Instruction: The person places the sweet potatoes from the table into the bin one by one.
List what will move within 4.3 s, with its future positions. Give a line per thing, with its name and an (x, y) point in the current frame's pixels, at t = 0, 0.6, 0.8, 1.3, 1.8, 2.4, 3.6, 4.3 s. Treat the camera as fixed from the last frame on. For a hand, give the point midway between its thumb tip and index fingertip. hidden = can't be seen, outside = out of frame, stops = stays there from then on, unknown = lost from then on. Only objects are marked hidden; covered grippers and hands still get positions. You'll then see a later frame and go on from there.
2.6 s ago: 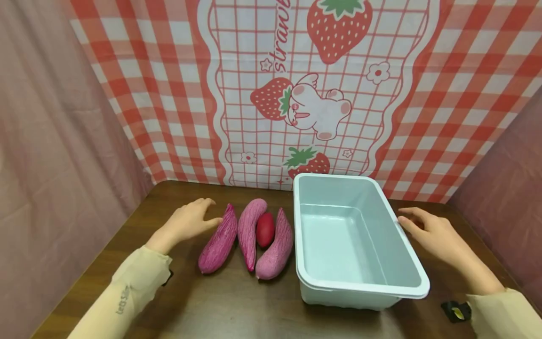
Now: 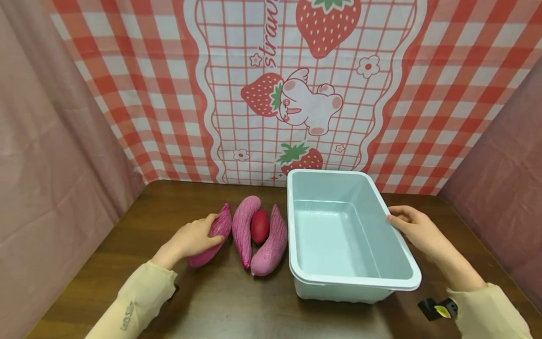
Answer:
dark magenta sweet potato: (213, 238) (207, 235) (210, 234) (212, 226) (220, 226) (229, 224) (243, 227) (253, 232)
left hand: (227, 224) (221, 220) (221, 218) (221, 212) (227, 212) (235, 214) (246, 215) (253, 219)

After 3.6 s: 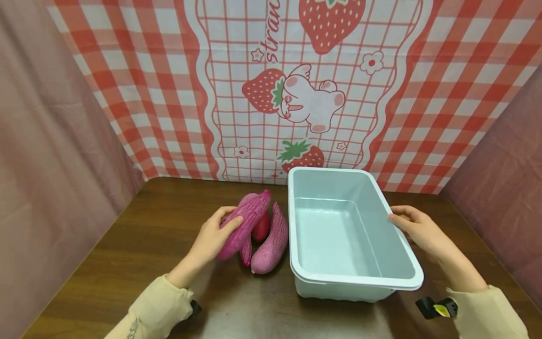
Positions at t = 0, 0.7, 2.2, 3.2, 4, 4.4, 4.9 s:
dark magenta sweet potato: (243, 225) (253, 230) (262, 225) (272, 216) (277, 214) (282, 213) (290, 213)
left hand: (246, 213) (254, 217) (261, 213) (279, 213) (288, 213) (295, 212) (305, 210)

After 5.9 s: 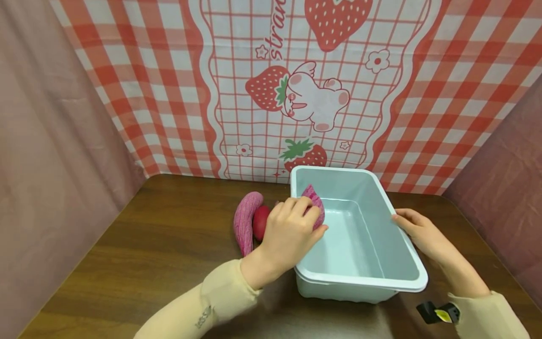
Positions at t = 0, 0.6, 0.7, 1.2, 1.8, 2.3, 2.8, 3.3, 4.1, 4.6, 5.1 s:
dark magenta sweet potato: (306, 219) (309, 223) (310, 224) (312, 230) hidden hidden (313, 246) (327, 250) stops
left hand: (325, 218) (331, 219) (333, 221) (338, 229) (338, 235) (340, 237) (338, 243) (341, 239) (344, 241) (339, 239) (330, 222)

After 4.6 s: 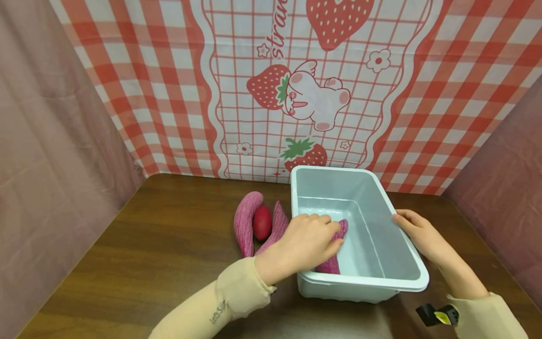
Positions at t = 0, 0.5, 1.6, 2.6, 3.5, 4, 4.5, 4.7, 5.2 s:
left hand: (340, 238) (331, 221) (300, 213) (276, 208) (260, 205) (253, 210) (252, 215) stops

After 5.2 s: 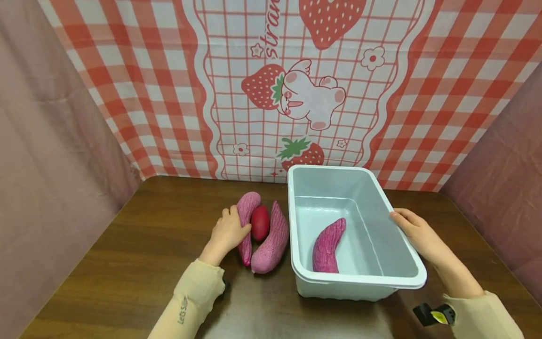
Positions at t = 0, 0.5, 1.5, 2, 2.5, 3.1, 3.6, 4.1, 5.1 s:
curved light pink sweet potato: (242, 224) (240, 224) (234, 220) (232, 216) (234, 214) (232, 209) (232, 202) (239, 199) (253, 195)
left hand: (248, 217) (246, 217) (241, 214) (237, 212) (238, 208) (236, 201) (234, 196) (239, 193) (255, 189)

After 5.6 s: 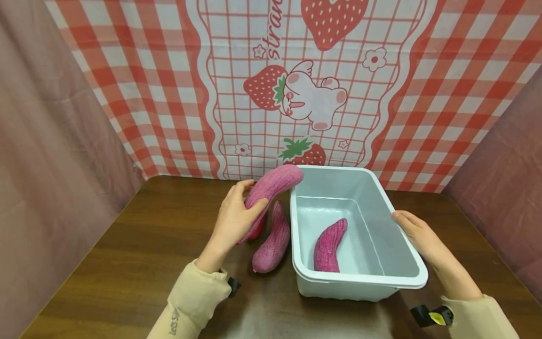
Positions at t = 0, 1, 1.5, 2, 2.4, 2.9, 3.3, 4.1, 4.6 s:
curved light pink sweet potato: (261, 196) (265, 196) (269, 196) (274, 197) (278, 198) (285, 199) (289, 200) (291, 200) (294, 201)
left hand: (265, 190) (275, 191) (280, 191) (286, 192) (290, 193) (297, 195) (302, 195) (300, 196) (306, 198)

